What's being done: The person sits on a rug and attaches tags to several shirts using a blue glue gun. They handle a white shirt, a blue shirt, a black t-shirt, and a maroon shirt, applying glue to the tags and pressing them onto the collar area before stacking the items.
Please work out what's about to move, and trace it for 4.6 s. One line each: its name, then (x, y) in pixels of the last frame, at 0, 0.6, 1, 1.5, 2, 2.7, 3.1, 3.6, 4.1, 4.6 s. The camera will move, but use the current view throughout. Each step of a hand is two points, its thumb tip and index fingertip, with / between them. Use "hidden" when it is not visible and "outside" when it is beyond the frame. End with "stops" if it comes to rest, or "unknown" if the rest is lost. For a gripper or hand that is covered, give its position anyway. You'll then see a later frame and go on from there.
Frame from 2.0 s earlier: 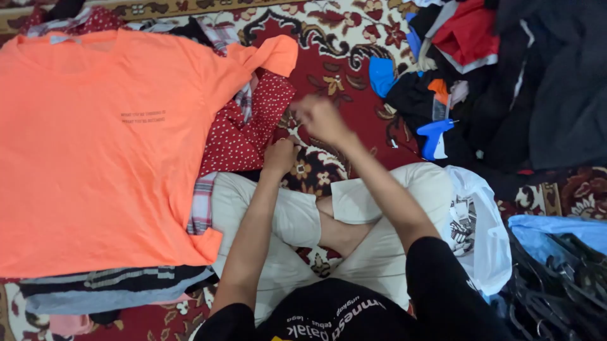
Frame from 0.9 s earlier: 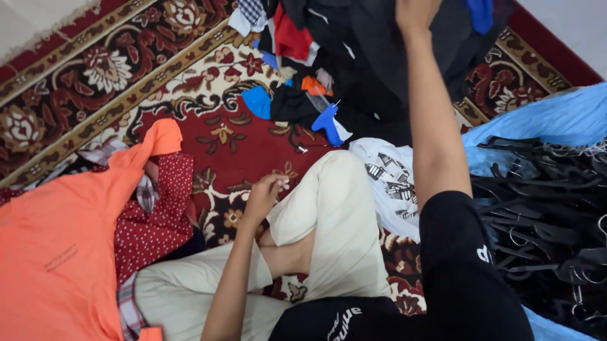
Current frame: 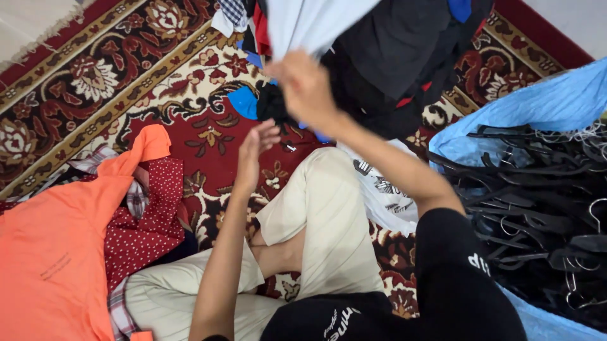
pale blue collared shirt: (308, 21) (299, 69) (262, 131) (197, 208) (217, 223) (131, 165) (191, 181) (214, 212) (236, 216) (245, 209)
left hand: (252, 132)/(273, 122) (241, 135)/(240, 110) (214, 179)/(204, 150) (103, 260)/(77, 243) (129, 285)/(114, 260) (42, 234)/(3, 217) (152, 232)/(150, 218) (162, 293)/(166, 276) (203, 215)/(205, 207) (227, 204)/(215, 186)
right hand: (281, 75)/(267, 75) (343, 54)/(373, 30) (308, 73)/(305, 59) (257, 142)/(259, 147) (288, 143)/(294, 149) (238, 82)/(235, 82) (249, 158)/(251, 148) (291, 211)/(289, 205) (246, 192)/(238, 185) (253, 201)/(235, 189)

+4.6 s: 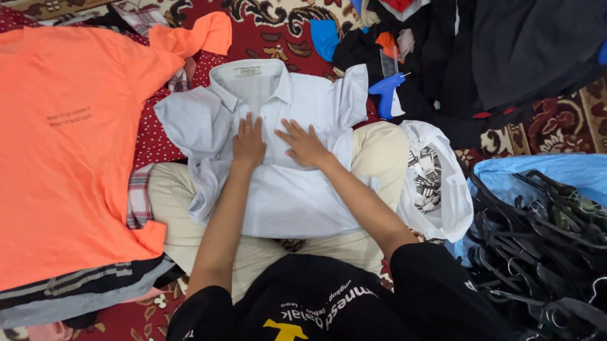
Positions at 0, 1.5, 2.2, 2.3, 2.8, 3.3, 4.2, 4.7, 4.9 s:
black and white patterned tag: hidden hidden hidden hidden hidden (423, 148) (292, 108) (280, 110) (283, 129)
left hand: (262, 143)/(258, 119) (255, 136)/(254, 126) (269, 144)/(268, 142) (269, 144)/(268, 143) (271, 146)/(270, 144) (264, 146)/(264, 142) (243, 83)/(244, 80) (243, 79)/(244, 83) (247, 101)/(243, 107)
right hand: (289, 153)/(278, 132) (296, 142)/(296, 121) (388, 147)/(392, 148) (412, 160)/(416, 162) (416, 168)/(423, 164) (418, 149)/(418, 141) (291, 115)/(295, 112) (282, 113)/(281, 117) (283, 133)/(283, 130)

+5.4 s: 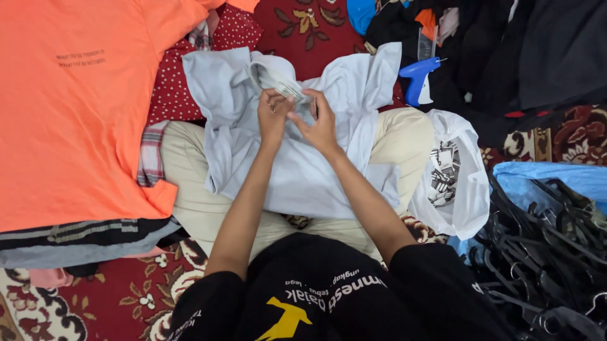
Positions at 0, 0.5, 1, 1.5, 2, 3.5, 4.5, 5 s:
black and white patterned tag: (314, 108) (314, 107) (311, 107) (312, 108) (314, 109) (306, 109) (306, 95) (306, 89)
left hand: (291, 96)/(281, 91) (293, 101)/(284, 94) (294, 100)/(284, 94) (290, 99)/(283, 93) (289, 102)/(285, 94) (286, 101)/(286, 93) (287, 104)/(289, 103) (299, 105)/(295, 97)
right hand: (289, 110)/(302, 91) (299, 100)/(299, 95) (296, 102)/(297, 96) (295, 102)/(298, 99) (295, 103)/(297, 100) (290, 104)/(290, 100) (264, 11)/(269, 1) (309, 87)/(306, 83)

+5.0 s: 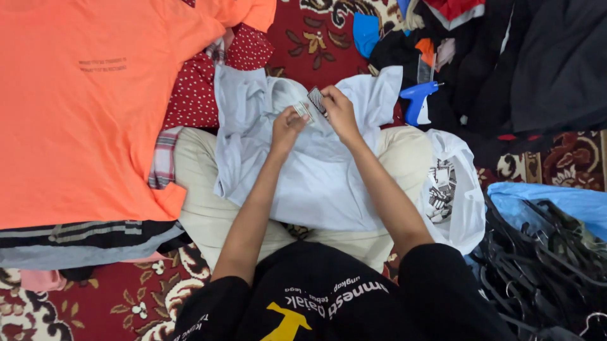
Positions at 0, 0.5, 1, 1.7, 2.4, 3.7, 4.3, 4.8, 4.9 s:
black and white patterned tag: (318, 100) (306, 121) (301, 118) (302, 116) (300, 117) (309, 120) stops
blue tagging gun: (417, 99) (417, 99) (417, 99) (423, 85) (332, 130) stops
left hand: (310, 115)/(305, 108) (301, 110)/(301, 101) (302, 114)/(296, 100) (302, 113)/(296, 99) (300, 112)/(290, 97) (302, 103)/(301, 104) (297, 103)/(294, 104) stops
right hand: (321, 99)/(318, 95) (309, 121)/(313, 119) (358, 95)/(361, 88) (409, 94)/(443, 71) (317, 120)/(319, 120) (314, 123)/(320, 109) (311, 130)/(321, 108) (313, 126)/(322, 113) (314, 125)/(323, 113)

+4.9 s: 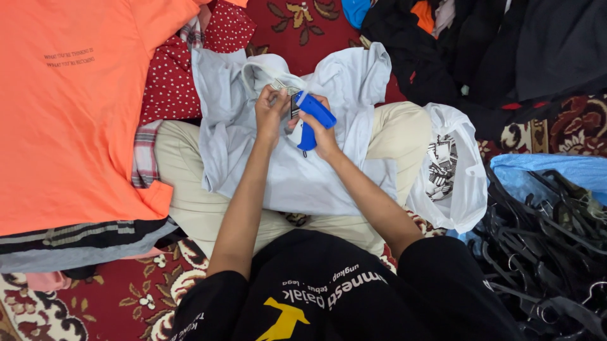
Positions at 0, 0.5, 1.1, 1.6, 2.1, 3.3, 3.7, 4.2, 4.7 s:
pale blue collared shirt: (292, 153) (293, 152) (294, 150) (295, 149) (294, 159) (298, 139) (298, 136) (297, 140) (296, 140)
black and white patterned tag: (294, 106) (295, 111) hidden hidden (286, 101) (287, 107) (288, 96) (288, 82) (288, 82)
blue tagging gun: (313, 117) (314, 115) (315, 116) (314, 115) (299, 134) (422, 55) (414, 64) (414, 74) (414, 74)
left hand: (283, 89)/(281, 92) (293, 95)/(290, 94) (296, 100)/(292, 95) (290, 100)/(285, 95) (273, 92)/(265, 89) (271, 95)/(266, 90) (289, 96)/(273, 71) (275, 104)/(265, 87) (261, 108)/(246, 86)
right hand: (300, 110)/(309, 96) (297, 109)/(305, 100) (298, 107)/(300, 115) (296, 111)/(299, 112) (284, 132)/(293, 129) (408, 67)/(432, 57) (418, 69)/(434, 59) (371, 97)/(382, 106) (333, 122)/(337, 118)

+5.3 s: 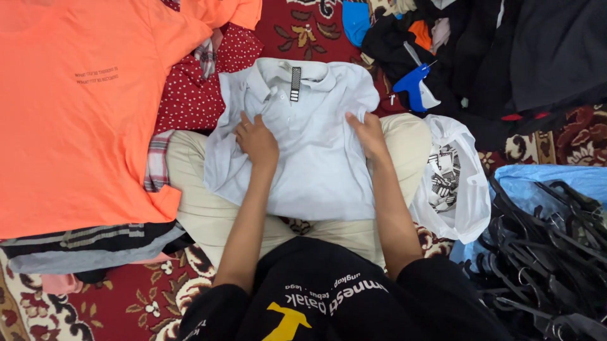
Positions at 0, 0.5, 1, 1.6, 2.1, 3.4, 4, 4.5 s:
pale blue collared shirt: (302, 144) (299, 145) (300, 146) (314, 134) (314, 134) (314, 134) (314, 134) (298, 143)
stack of clothes topped with orange shirt: (76, 114) (76, 114) (76, 114) (76, 114) (100, 158) (62, 177) (33, 159) (33, 159)
left hand: (262, 130)/(259, 117) (241, 145)/(235, 135) (236, 137)/(223, 112) outside (2, 208)/outside (52, 250)/(15, 279) (125, 140)/(100, 133) (254, 126)/(235, 135)
right hand: (348, 114)/(348, 115) (337, 147)/(345, 150) (350, 128)/(365, 115) (215, 102)/(231, 78) (194, 89)/(201, 89) (126, 82)/(135, 44) (135, 98)/(122, 86) (307, 119)/(310, 106)

